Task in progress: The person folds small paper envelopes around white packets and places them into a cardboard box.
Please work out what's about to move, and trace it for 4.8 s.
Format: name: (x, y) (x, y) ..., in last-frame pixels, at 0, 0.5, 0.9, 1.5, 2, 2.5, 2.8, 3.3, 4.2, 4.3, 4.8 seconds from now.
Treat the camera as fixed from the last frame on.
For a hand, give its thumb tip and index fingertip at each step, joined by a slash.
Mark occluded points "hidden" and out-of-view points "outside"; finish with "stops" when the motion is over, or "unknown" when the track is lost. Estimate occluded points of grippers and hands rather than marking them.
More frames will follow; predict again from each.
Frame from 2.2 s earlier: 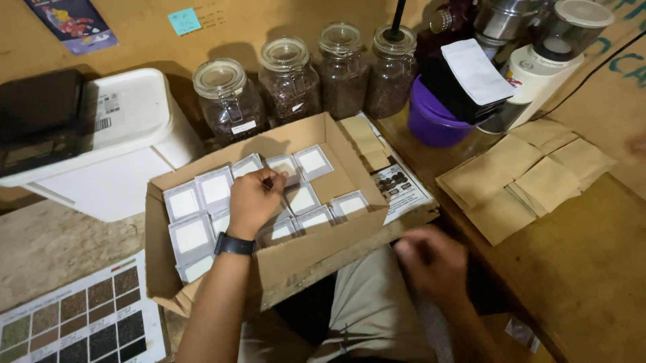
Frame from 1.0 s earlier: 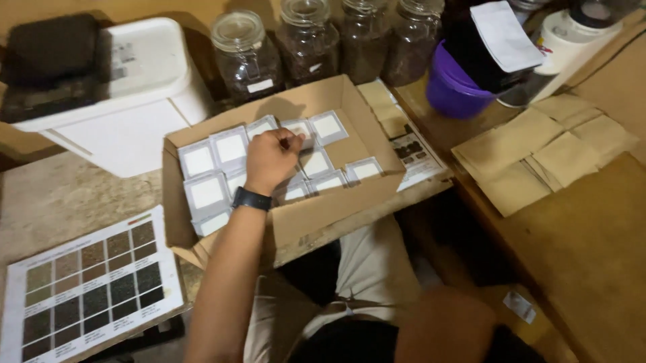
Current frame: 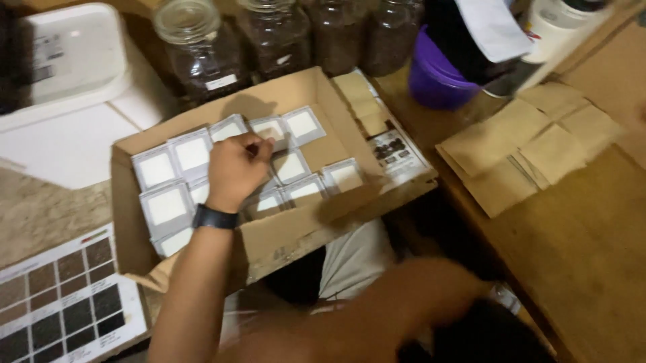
tan paper envelope: (360, 100) (360, 100) (360, 100) (357, 95) (289, 107) (259, 126) (256, 136) (254, 122) (225, 141) stops
left hand: (268, 141)/(267, 149) (253, 128)/(257, 139) (242, 128)/(243, 137) (253, 150)/(253, 148) (250, 134)/(256, 131) (238, 130)/(238, 144) (238, 148)/(243, 148) (244, 129)/(238, 132) (258, 158)/(256, 171) (261, 161)/(258, 173) (259, 163)/(257, 179)

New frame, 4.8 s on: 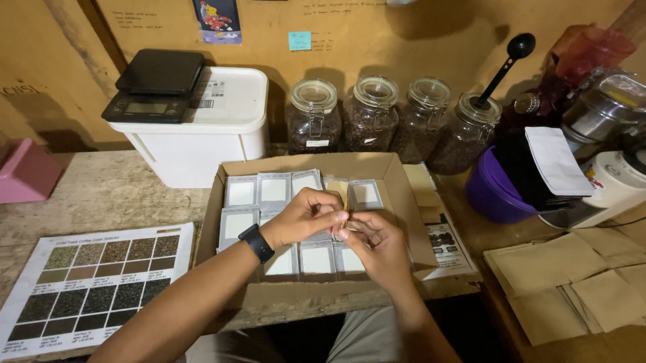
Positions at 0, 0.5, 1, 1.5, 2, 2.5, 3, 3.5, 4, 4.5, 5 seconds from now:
tan paper envelope: (337, 195) (331, 192) (324, 186) (344, 189) (344, 184) (322, 175) (323, 179) (325, 189) (331, 189) (336, 190) (325, 179)
left hand: (348, 218)/(340, 230) (350, 220)/(340, 230) (348, 211)/(348, 221) (345, 195)/(344, 203) (348, 159)/(345, 148) (321, 160)/(328, 137) (321, 167)/(328, 140) (336, 180)/(350, 157) (335, 190)/(333, 145) (340, 194)/(336, 145) (337, 172)/(326, 138)
right hand: (340, 234)/(344, 214) (357, 222)/(361, 213) (351, 227)/(354, 213) (369, 219)/(365, 212) (365, 219)/(359, 220) (333, 213)/(336, 201) (311, 227)/(324, 220) (307, 233)/(322, 229) (305, 229)/(320, 230) (300, 227)/(319, 233) (311, 230)/(323, 222)

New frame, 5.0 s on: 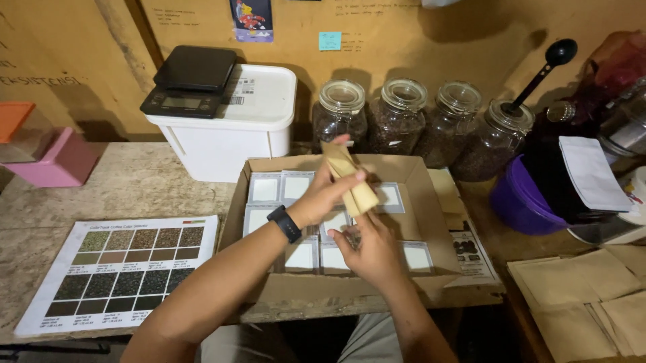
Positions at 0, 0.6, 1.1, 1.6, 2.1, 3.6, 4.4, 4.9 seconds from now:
tan paper envelope: (350, 178) (326, 159) (330, 161) (328, 161) (328, 159) (346, 163) (358, 160) (344, 168)
white square packet: hidden (359, 194) (363, 196) (363, 195) (383, 173) (382, 175) (389, 179) (372, 184)
left hand: (364, 172)/(354, 138) (330, 141)/(311, 127) (336, 144)/(316, 129) (334, 144)/(314, 130) (332, 141)/(313, 134) (368, 175)/(318, 124) (376, 186)/(321, 123) (347, 145)/(322, 136)
right hand: (333, 229)/(346, 221) (386, 206)/(385, 202) (361, 212)/(359, 203) (357, 204)/(363, 205) (404, 167)/(397, 161) (387, 173)/(383, 166) (387, 178)/(390, 158) (368, 185)/(372, 179)

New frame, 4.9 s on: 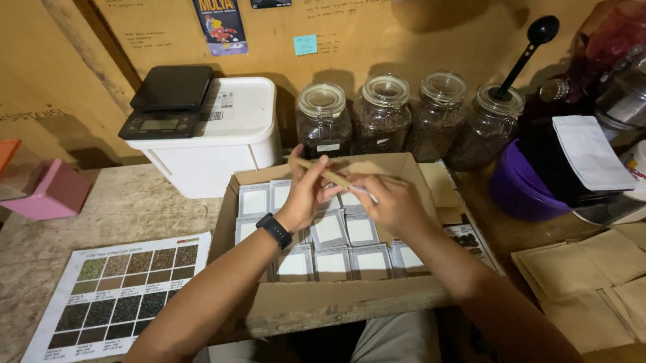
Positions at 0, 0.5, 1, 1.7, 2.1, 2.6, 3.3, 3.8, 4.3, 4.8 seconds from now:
tan paper envelope: (325, 174) (319, 171) (320, 174) (328, 175) (348, 169) (353, 188) (347, 194) (345, 189) (347, 172) (357, 162)
white square packet: (355, 189) (341, 188) (334, 189) hidden hidden hidden hidden hidden hidden hidden
left hand: (323, 152)/(302, 143) (316, 154)/(319, 151) (309, 155)/(323, 157) (319, 159)/(341, 161) (326, 169)/(322, 147) (365, 204)/(360, 186) (358, 179)/(352, 181) (342, 168)/(341, 175) (334, 165)/(338, 172) (347, 176)/(353, 178)
right hand: (351, 190)/(353, 184) (353, 192)/(347, 189) (342, 199)/(335, 192) (341, 200)/(342, 197) (371, 180)/(358, 171) (370, 177)/(375, 149) (355, 178)/(358, 193) (353, 185)/(355, 194) (351, 189)/(354, 177) (372, 163)/(364, 181)

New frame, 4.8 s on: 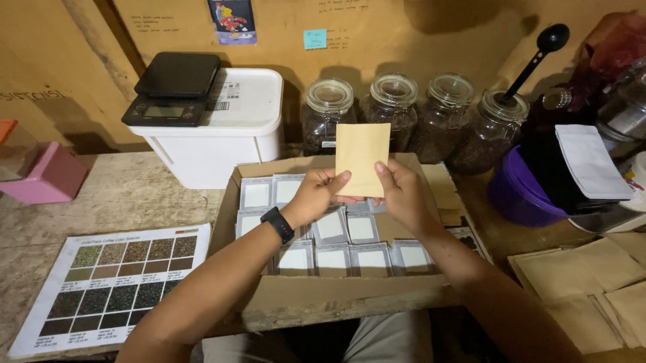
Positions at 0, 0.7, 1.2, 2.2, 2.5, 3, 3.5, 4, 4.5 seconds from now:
tan paper envelope: (361, 160) (344, 173) (361, 167) (589, 319) (580, 326) stops
left hand: (354, 174)/(358, 177) (338, 156)/(341, 167) (353, 177)/(351, 178) (350, 193)/(352, 190) (349, 194)/(352, 194) (349, 195)/(352, 193) (354, 195)/(354, 193) (350, 192)/(350, 189) (350, 192)/(352, 189)
right hand: (380, 162)/(370, 179) (363, 180)/(364, 187) (378, 163)/(383, 168) (613, 339)/(621, 335) (609, 345)/(611, 343) (577, 337)/(587, 339) (578, 317)/(599, 327) (446, 213)/(446, 201) (432, 214)/(433, 203)

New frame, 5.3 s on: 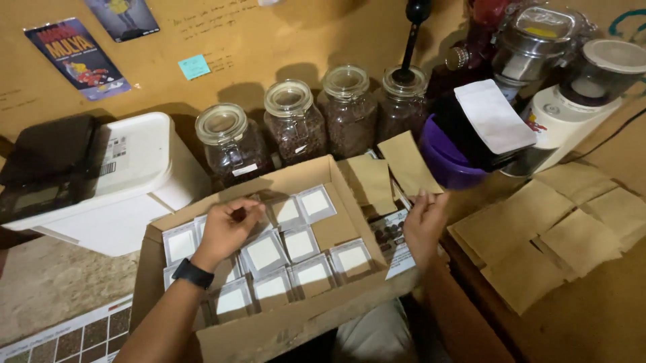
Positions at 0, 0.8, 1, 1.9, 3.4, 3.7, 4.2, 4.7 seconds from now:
tan paper envelope: (410, 165) (403, 170) (401, 173) (337, 204) (225, 273) stops
left hand: (263, 209)/(265, 205) (265, 212)/(268, 214) (270, 216)/(273, 218) (264, 209)/(275, 202) (237, 296)/(228, 298) (234, 301)/(229, 303) stops
right hand: (420, 190)/(421, 197) (419, 193)/(420, 198) (422, 191)/(423, 200) (377, 206)/(381, 189) (249, 307)/(246, 297) (254, 302)/(250, 299) (253, 304)/(248, 296) (254, 299)/(249, 293)

